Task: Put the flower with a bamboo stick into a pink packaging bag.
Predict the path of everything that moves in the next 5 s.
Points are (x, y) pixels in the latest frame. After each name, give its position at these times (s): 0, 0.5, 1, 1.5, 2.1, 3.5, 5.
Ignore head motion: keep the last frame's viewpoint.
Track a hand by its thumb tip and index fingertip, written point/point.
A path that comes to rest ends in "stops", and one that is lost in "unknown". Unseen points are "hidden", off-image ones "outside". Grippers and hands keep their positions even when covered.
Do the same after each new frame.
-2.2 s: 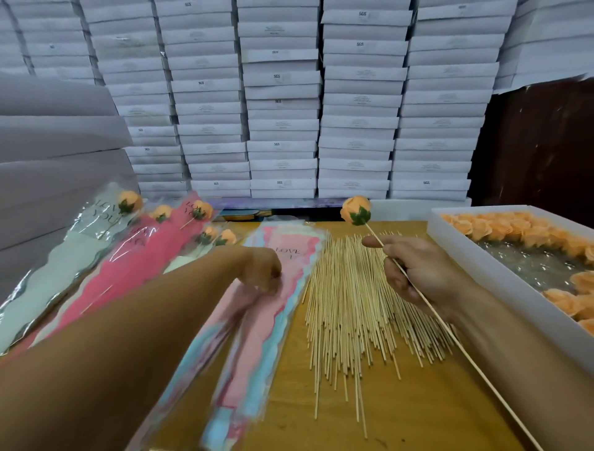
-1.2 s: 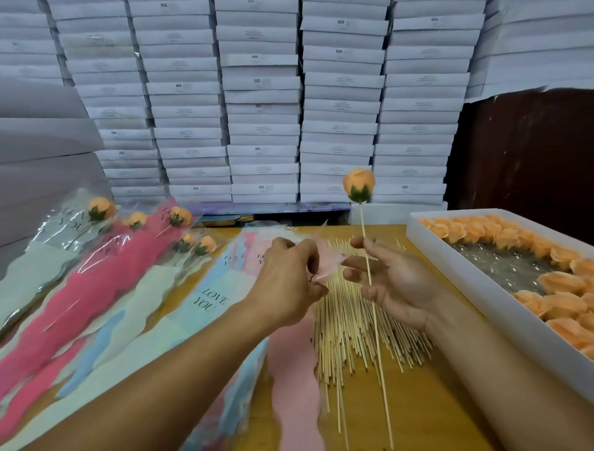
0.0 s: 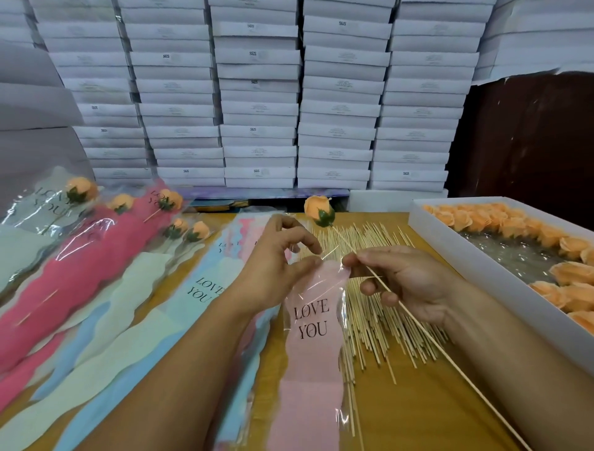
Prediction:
orange flower on a bamboo stick: (319, 210) (322, 225) (339, 211) (360, 164) (369, 175) (316, 169) (325, 230)
light pink packaging bag: (309, 372) (319, 384) (320, 387) (315, 397) (383, 397) (312, 385) (316, 394)
left hand: (320, 260)/(320, 252) (318, 261)/(324, 253) (311, 262)/(317, 265) (311, 261)/(317, 264) (318, 264)/(322, 272) (308, 250)/(313, 256) (327, 249)/(318, 258)
right hand: (356, 257)/(343, 267) (356, 266)/(345, 275) (366, 252)/(356, 261) (360, 190)/(352, 193) (360, 193)/(351, 193) (312, 217)/(305, 224) (320, 223)/(326, 220)

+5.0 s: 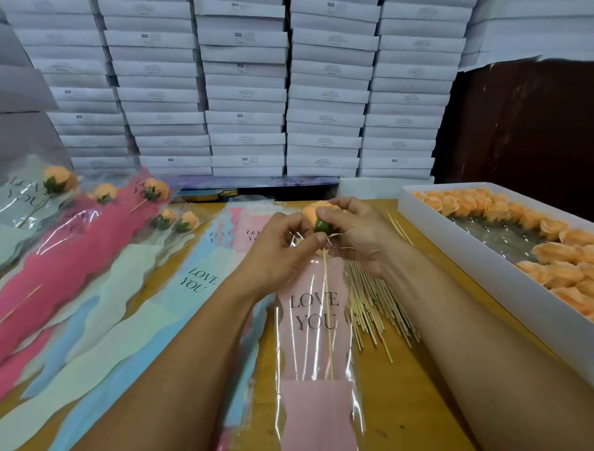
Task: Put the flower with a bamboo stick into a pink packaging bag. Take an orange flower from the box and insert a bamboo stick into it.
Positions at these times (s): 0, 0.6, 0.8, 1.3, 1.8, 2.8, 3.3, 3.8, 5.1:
orange flower on a bamboo stick: (319, 217) (319, 260) (325, 270) (308, 235) (288, 220) (301, 175) (79, 128) hidden (95, 183)
light pink packaging bag: (316, 377) (317, 374) (323, 374) (370, 347) (348, 330) (266, 315) outside hidden (42, 214)
left hand: (323, 235)/(314, 244) (323, 226)/(306, 239) (331, 230)/(315, 243) (296, 200)/(286, 216) (276, 191)/(268, 204) (289, 267)/(278, 252) (39, 219)/(18, 186) unknown
right hand: (314, 210)/(321, 206) (322, 193)/(317, 235) (316, 201)/(303, 241) (310, 236)/(314, 259) (309, 274)/(319, 283) (312, 216)/(302, 238) (317, 235)/(307, 244) unknown

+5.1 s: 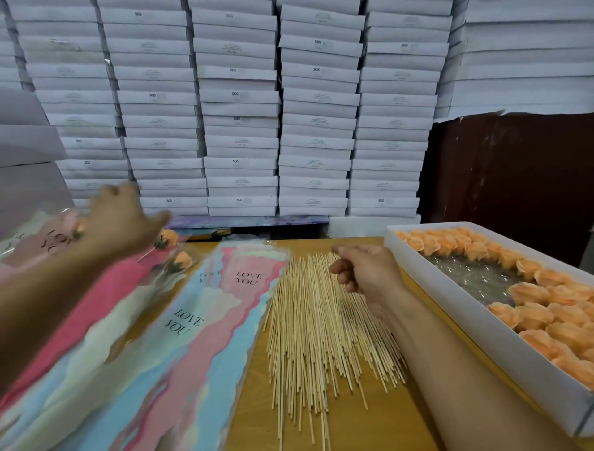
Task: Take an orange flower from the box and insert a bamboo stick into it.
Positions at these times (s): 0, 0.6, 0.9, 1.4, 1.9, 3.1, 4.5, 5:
orange flower head: (503, 313) (503, 313) (503, 313) (503, 313) (516, 310) (296, 253) (287, 251) (272, 246)
bamboo stick: hidden hidden hidden hidden hidden hidden (360, 307) (353, 332)

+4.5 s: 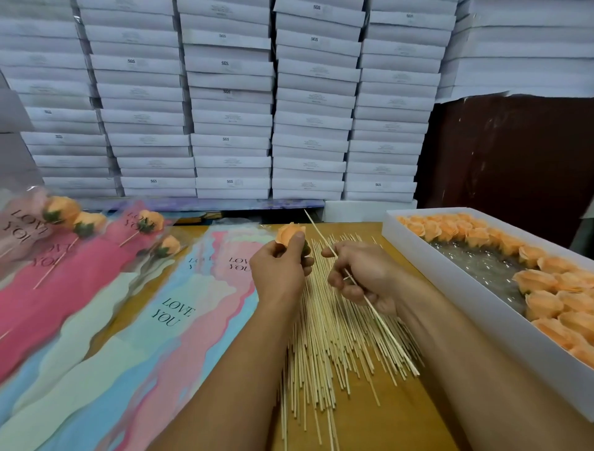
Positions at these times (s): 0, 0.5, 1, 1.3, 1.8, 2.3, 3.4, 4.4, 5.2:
orange flower head: (291, 235) (274, 230) (277, 233) (277, 236) (280, 236) (282, 235) (282, 240) (288, 239) (340, 241)
bamboo stick: (364, 296) (358, 322) (364, 338) (391, 345) (391, 362) (388, 360) (397, 371) (401, 368) (407, 352)
left hand: (297, 235)/(304, 246) (279, 224)/(292, 232) (278, 218)/(294, 230) (276, 218)/(292, 230) (277, 216)/(292, 225) (280, 215)/(293, 225) (282, 217)/(293, 228) (292, 221)/(295, 225) (305, 263)/(293, 260)
right hand: (337, 263)/(322, 255) (335, 276)/(316, 256) (324, 262)/(308, 267) (305, 251)/(289, 237) (305, 254)/(286, 230) (304, 254)/(287, 231) (300, 254)/(286, 245) (306, 260)/(297, 275) (347, 250)/(330, 253)

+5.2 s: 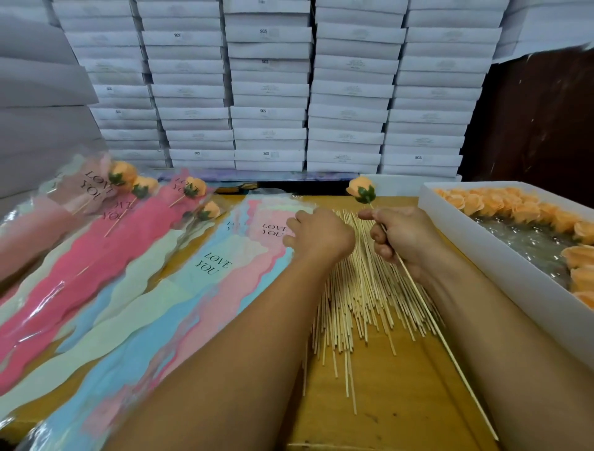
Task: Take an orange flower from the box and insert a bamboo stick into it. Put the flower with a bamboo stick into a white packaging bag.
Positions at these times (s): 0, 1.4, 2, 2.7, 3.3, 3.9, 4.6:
orange flower head: (362, 190) (353, 200) (360, 186) (372, 191) (362, 201) (367, 199) (357, 202)
bamboo stick: (430, 314) (418, 319) (388, 312) (388, 316) (389, 317) (376, 318) (385, 315)
white packaging bag: (144, 312) (152, 310) (180, 316) (253, 312) (332, 297) (333, 334) (338, 338)
left hand: (333, 227)/(322, 225) (220, 246)/(209, 237) (268, 225)/(258, 228) (305, 224)/(313, 232) (292, 204)/(301, 208) (298, 225)/(289, 214) (305, 233)/(301, 223)
right hand: (375, 215)/(358, 217) (367, 224)/(352, 225) (360, 210)/(351, 217) (341, 228)/(357, 226) (337, 232)/(345, 232) (329, 247)/(351, 231) (325, 255)/(349, 237)

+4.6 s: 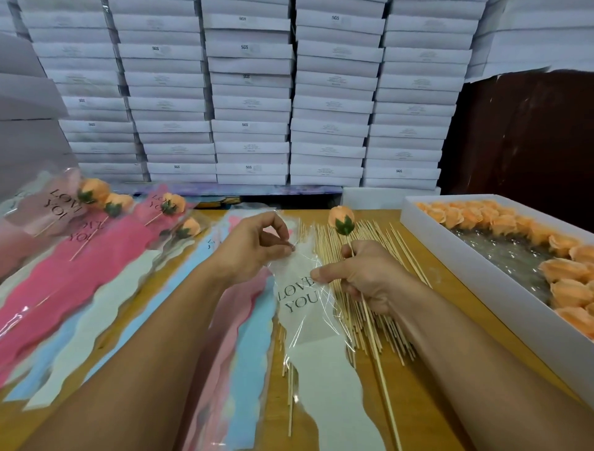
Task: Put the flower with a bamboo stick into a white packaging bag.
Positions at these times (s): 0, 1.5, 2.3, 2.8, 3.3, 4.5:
orange flower head: (342, 219) (360, 153) (315, 179) (303, 189) (318, 204) (300, 277)
bamboo stick: (373, 338) (355, 232) (323, 270) (314, 298) (320, 310) (268, 348)
white packaging bag: (325, 372) (308, 399) (307, 398) (310, 378) (295, 378) (260, 367)
left hand: (289, 252)/(285, 241) (298, 294)/(306, 297) (303, 280)/(309, 282) (300, 247)/(306, 250) (306, 245)/(314, 243) (300, 224)/(290, 236)
right hand: (310, 276)/(334, 255) (357, 193)/(348, 179) (314, 217)/(304, 210) (302, 228)/(286, 231) (337, 204)/(317, 211) (297, 236)/(295, 255)

